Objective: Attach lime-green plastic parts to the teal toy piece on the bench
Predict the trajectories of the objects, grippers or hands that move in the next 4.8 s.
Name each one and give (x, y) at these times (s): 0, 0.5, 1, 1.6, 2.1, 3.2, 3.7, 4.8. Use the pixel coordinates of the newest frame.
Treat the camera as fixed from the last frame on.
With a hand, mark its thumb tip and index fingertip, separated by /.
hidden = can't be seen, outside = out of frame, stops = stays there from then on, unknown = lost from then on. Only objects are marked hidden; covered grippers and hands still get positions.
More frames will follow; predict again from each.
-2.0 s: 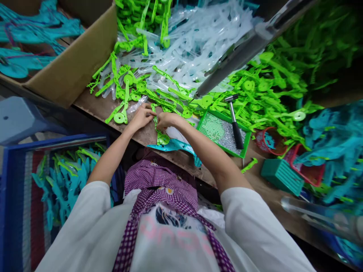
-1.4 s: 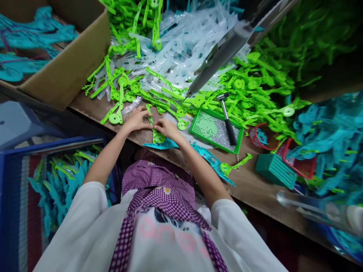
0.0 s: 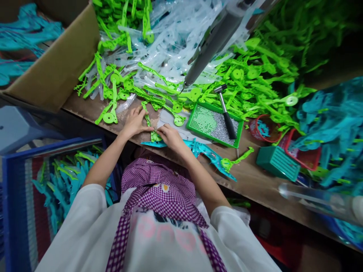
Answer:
lime-green ribbed plastic arm: (149, 123) (149, 123) (154, 133) (155, 134) (154, 134) (154, 136) (154, 135) (150, 123)
teal bow-shaped toy piece: (195, 148) (195, 148) (198, 148) (200, 148) (199, 148) (201, 152) (202, 151) (197, 151)
left hand: (153, 130)/(148, 114) (154, 130)/(150, 114) (154, 131)/(164, 127) (152, 131)/(162, 137) (151, 130)/(161, 138) (151, 133)/(166, 140) (151, 132)/(166, 140) (147, 126)/(151, 123)
right hand: (158, 132)/(156, 133) (161, 137)/(156, 134) (170, 142)/(165, 139) (172, 141)/(168, 141) (175, 141)/(171, 140) (184, 142)/(182, 142) (184, 141)/(183, 142) (154, 132)/(150, 127)

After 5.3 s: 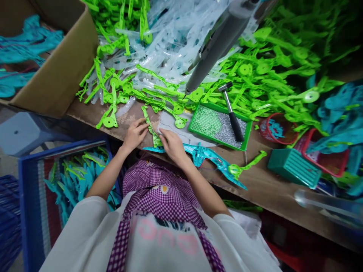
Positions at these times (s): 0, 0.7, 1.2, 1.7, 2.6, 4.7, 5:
lime-green arm cover with disc: hidden hidden hidden hidden hidden (105, 71) (108, 83)
left hand: (147, 129)/(150, 125) (146, 129)/(149, 125) (143, 121)/(144, 118) (146, 118)/(145, 118) (144, 118)/(143, 117) (109, 88)/(107, 85) (109, 106)/(105, 98)
right hand: (160, 136)/(156, 130) (157, 138)/(152, 133) (154, 139)/(150, 131) (154, 138)/(150, 131) (154, 138)/(150, 131) (174, 112)/(167, 107) (164, 119)/(158, 116)

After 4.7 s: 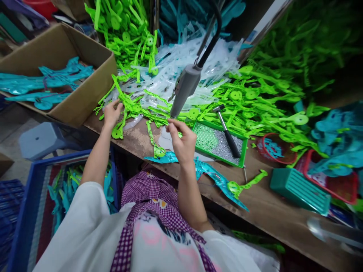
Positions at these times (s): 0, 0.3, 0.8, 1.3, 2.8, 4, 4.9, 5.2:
translucent curved plastic piece: (115, 104) (113, 101) (111, 95) (98, 95) (141, 138) stops
lime-green arm cover with disc: (122, 94) (124, 104) stops
left hand: (122, 105)/(120, 103) (120, 119)/(117, 113) (99, 92)/(99, 87) (85, 111)/(87, 110) (144, 136)/(139, 130) (144, 138)/(142, 133) stops
right hand: (171, 125)/(165, 122) (163, 131)/(159, 129) (161, 153)/(157, 151) (164, 158)/(160, 150) (161, 145)/(159, 142) (161, 148)/(159, 147) (155, 147)/(156, 143) (157, 147)/(158, 145)

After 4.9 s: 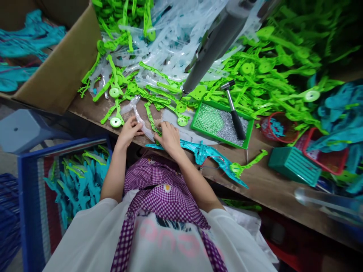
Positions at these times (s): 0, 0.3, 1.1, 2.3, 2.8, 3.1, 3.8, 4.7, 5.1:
translucent curved plastic piece: (142, 125) (142, 126) (144, 125) (147, 123) (155, 125) (156, 125) (158, 125) (157, 127) (151, 125)
left hand: (144, 124)/(140, 117) (143, 123)/(140, 118) (144, 123)/(137, 114) (148, 120)/(142, 111) (153, 123)/(147, 114) (153, 123)/(147, 114) (152, 123)/(144, 109) (147, 119)/(149, 113) (119, 101)/(111, 90)
right hand: (156, 133)/(157, 128) (159, 134)/(159, 130) (163, 133)/(162, 131) (171, 132)/(168, 129) (168, 134)/(165, 132) (167, 134)/(164, 132) (167, 135)/(164, 132) (168, 129)/(164, 125) (168, 129)/(163, 128)

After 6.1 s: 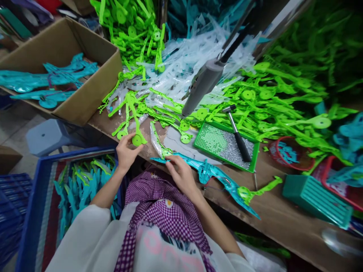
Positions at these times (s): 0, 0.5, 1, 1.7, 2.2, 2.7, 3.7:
lime-green arm cover with disc: (137, 130) (160, 95) stops
lime-green arm cover with disc: (125, 127) (125, 127) (122, 122) (148, 140) (299, 148) (289, 140) (289, 140)
lime-green long plastic arm: (118, 107) (118, 107) (118, 107) (118, 107) (118, 107) (115, 113) (130, 130)
left hand: (145, 143)/(137, 133) (162, 115)/(147, 99) (121, 130)/(126, 128) (153, 149)/(151, 150) (115, 118)/(110, 110) (111, 131)/(110, 131) (112, 146)/(109, 151)
right hand: (165, 159)/(162, 155) (171, 160)/(169, 154) (164, 164)/(160, 162) (156, 154)/(152, 146) (311, 161)/(312, 157) (190, 153)/(189, 147) (156, 137)/(152, 125)

